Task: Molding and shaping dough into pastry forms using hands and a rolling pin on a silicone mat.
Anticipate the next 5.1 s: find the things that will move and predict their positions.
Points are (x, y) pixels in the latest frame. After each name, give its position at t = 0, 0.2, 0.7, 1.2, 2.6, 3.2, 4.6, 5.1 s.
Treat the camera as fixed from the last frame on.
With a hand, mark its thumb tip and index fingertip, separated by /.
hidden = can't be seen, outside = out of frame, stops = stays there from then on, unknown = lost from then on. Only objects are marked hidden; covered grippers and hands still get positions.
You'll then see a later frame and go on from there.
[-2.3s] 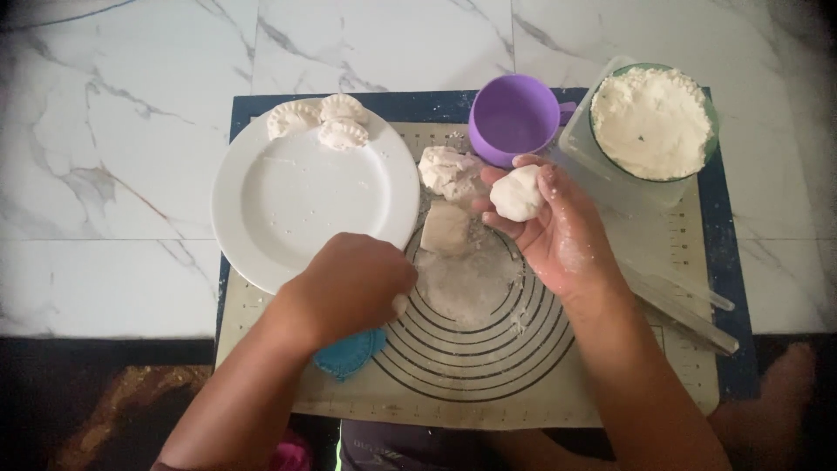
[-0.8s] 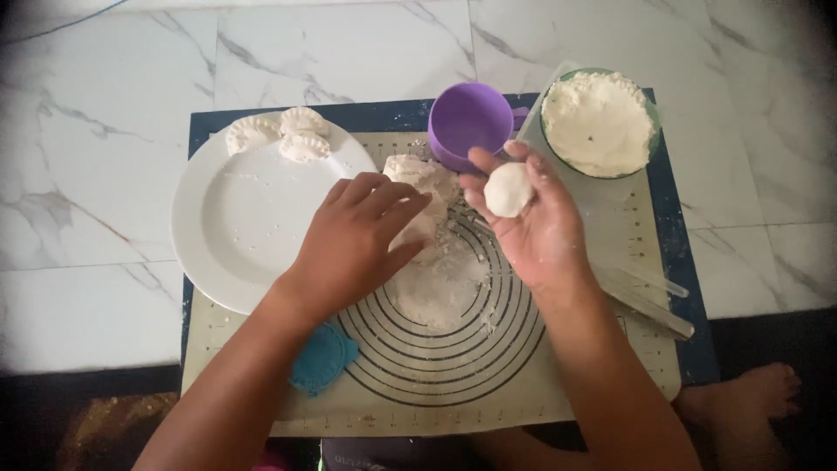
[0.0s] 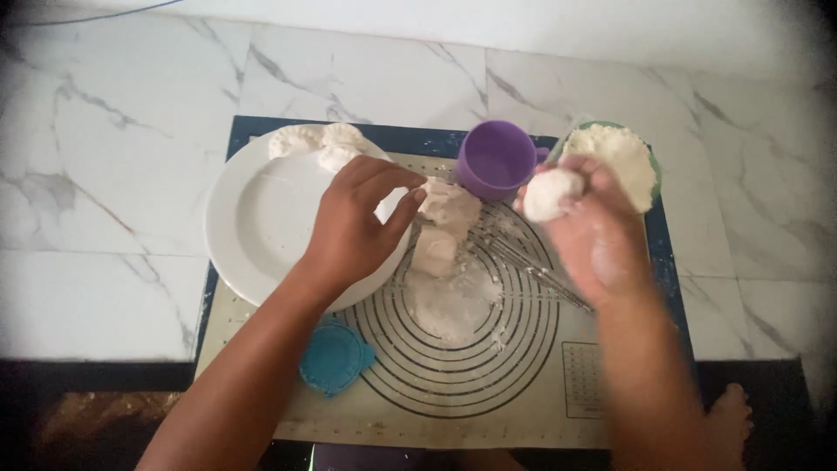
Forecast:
small white dough ball: (551, 194) (520, 145) (512, 120) (507, 141) (499, 252) (502, 226) (491, 213) (518, 243)
right hand: (563, 189)/(557, 156) (506, 170)/(522, 123) (520, 141)/(514, 103) (495, 159)/(515, 131) (510, 195)/(491, 250) (510, 202)/(485, 187) (516, 187)/(487, 173) (539, 183)/(518, 229)

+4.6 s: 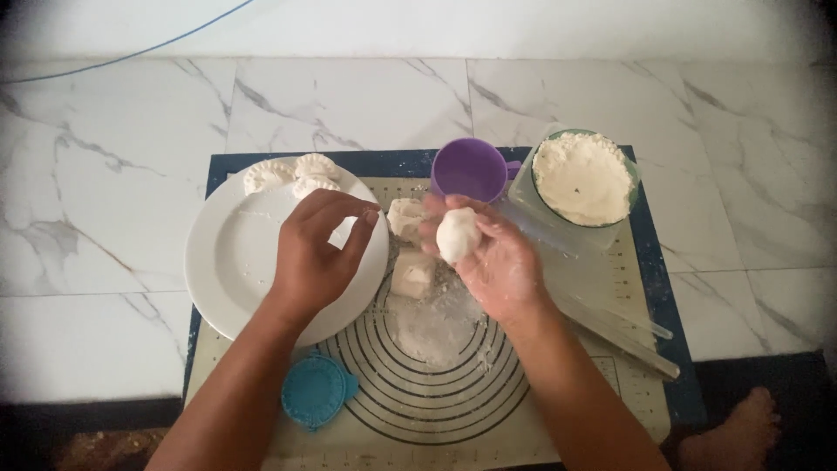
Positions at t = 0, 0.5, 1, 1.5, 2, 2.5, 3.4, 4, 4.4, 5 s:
small white dough ball: (458, 234) (488, 263) (472, 241) (468, 238) (485, 252) (491, 263) (468, 233) (457, 220) (505, 255) (496, 253)
right hand: (480, 208)/(451, 195) (505, 200)/(486, 250) (484, 213)/(466, 207) (488, 207)/(448, 212) (508, 199)/(486, 231) (518, 194)/(497, 250) (491, 201)/(464, 194) (479, 205)/(460, 186) (530, 199)/(505, 244) (523, 195)/(502, 235)

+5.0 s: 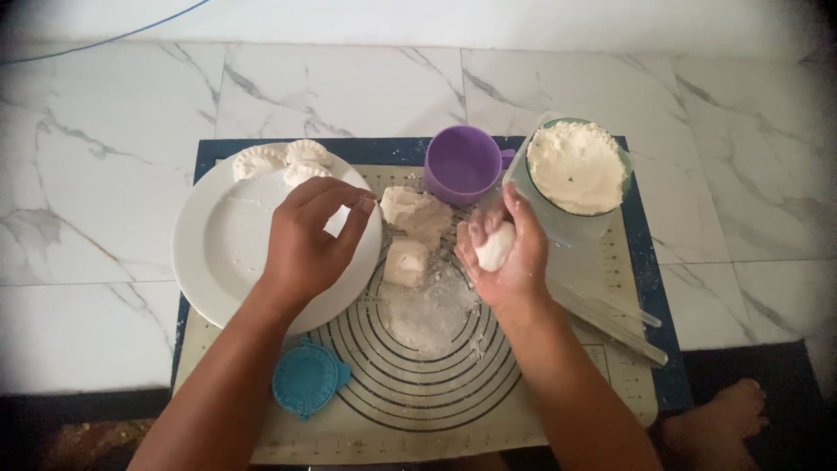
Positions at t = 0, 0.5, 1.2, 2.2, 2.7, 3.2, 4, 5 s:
small white dough ball: (494, 246) (482, 233) (487, 233) (486, 237) (496, 253) (488, 232) (499, 252) (431, 238)
left hand: (364, 200)/(371, 200) (365, 201)/(371, 202) (364, 200)/(373, 199) (364, 198)/(372, 199) (366, 199)/(373, 200) (366, 202)/(375, 203) (366, 202)/(374, 202) (423, 272)/(425, 204)
right hand: (521, 188)/(500, 229) (518, 185)/(481, 199) (530, 178)/(495, 206) (531, 181)/(493, 220) (544, 182)/(511, 238) (522, 184)/(489, 202) (538, 185)/(506, 240) (505, 196)/(431, 195)

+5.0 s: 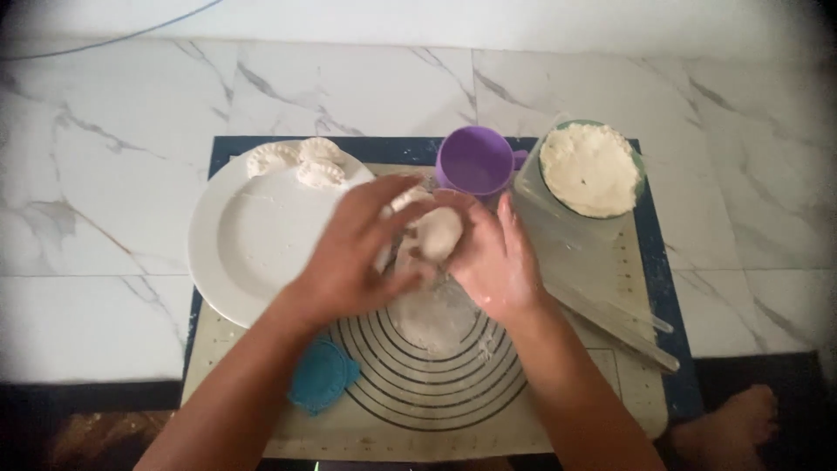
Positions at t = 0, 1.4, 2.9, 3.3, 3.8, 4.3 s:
small white dough ball: (438, 233) (316, 187) (305, 181) (306, 210) (310, 197) (333, 176)
left hand: (431, 266)/(433, 198) (299, 157)/(323, 154) (274, 140)/(311, 139) (283, 143)/(302, 193) (275, 143)/(309, 169) (303, 148)/(341, 144)
right hand: (513, 191)/(439, 190) (551, 179)/(481, 163) (534, 182)/(477, 180) (530, 183)/(477, 177) (528, 185)/(477, 177) (522, 188)/(475, 181)

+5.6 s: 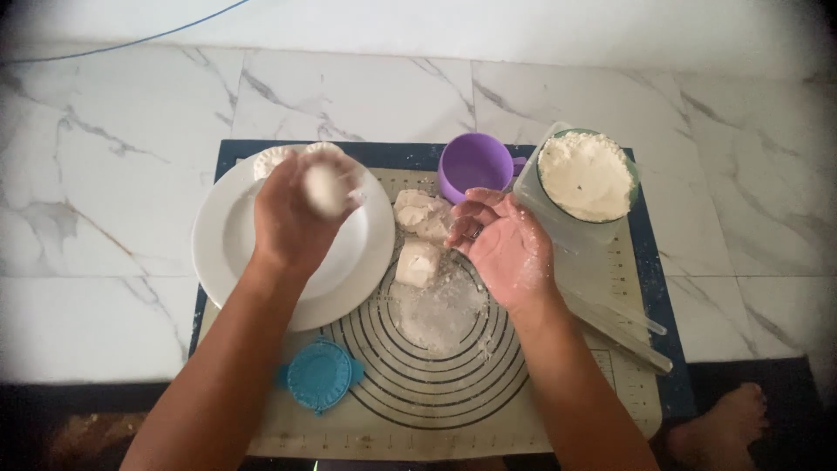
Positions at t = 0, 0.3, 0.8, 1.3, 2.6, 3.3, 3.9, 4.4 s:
small white dough ball: (327, 188) (317, 192) (335, 181) (310, 216) (439, 243) (440, 245) (445, 248) (446, 249)
left hand: (297, 140)/(321, 159) (306, 165)/(325, 151) (316, 157)/(346, 145) (274, 146)/(305, 196) (433, 252)/(432, 218) (434, 252)/(433, 224) stops
right hand: (518, 198)/(473, 188) (518, 198)/(474, 189) (519, 199)/(475, 189) (518, 199)/(474, 188) (424, 264)/(437, 224) (430, 262)/(439, 226) (436, 248)/(443, 234) (439, 246)/(444, 234)

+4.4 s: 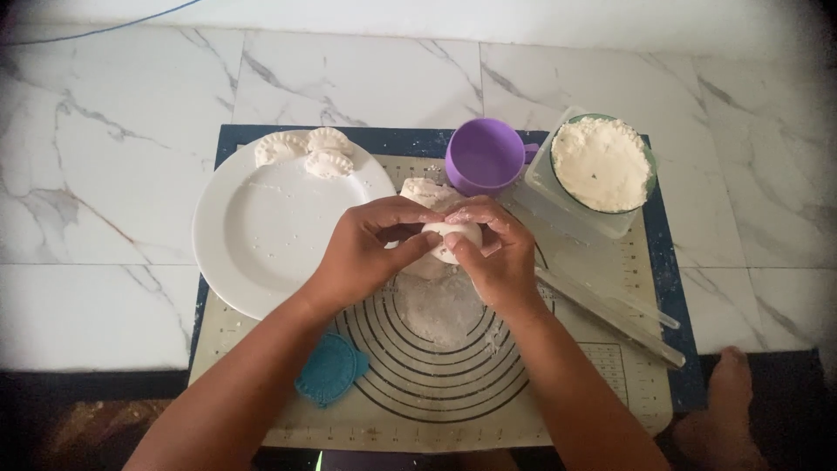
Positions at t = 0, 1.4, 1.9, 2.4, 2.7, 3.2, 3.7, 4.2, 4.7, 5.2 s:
small white dough ball: (452, 241) (500, 210) (503, 210) (506, 203) (515, 214) (513, 241) (505, 220) (488, 204) (517, 246) (498, 216)
left hand: (438, 240)/(441, 217) (428, 248)/(447, 243) (430, 262)/(445, 235) (433, 272)/(450, 237) (432, 271)/(449, 238) (433, 260)/(448, 236) (430, 243)/(441, 228) (430, 241)/(440, 227) (427, 241)/(437, 227) (419, 240)/(426, 228)
right hand: (445, 238)/(451, 225) (519, 185)/(500, 180) (522, 185)/(506, 174) (533, 184)/(513, 161) (550, 181)/(514, 183) (529, 189)/(518, 230) (532, 180)/(513, 189) (515, 186)/(495, 165) (573, 178)/(535, 235) (514, 186)/(493, 184)

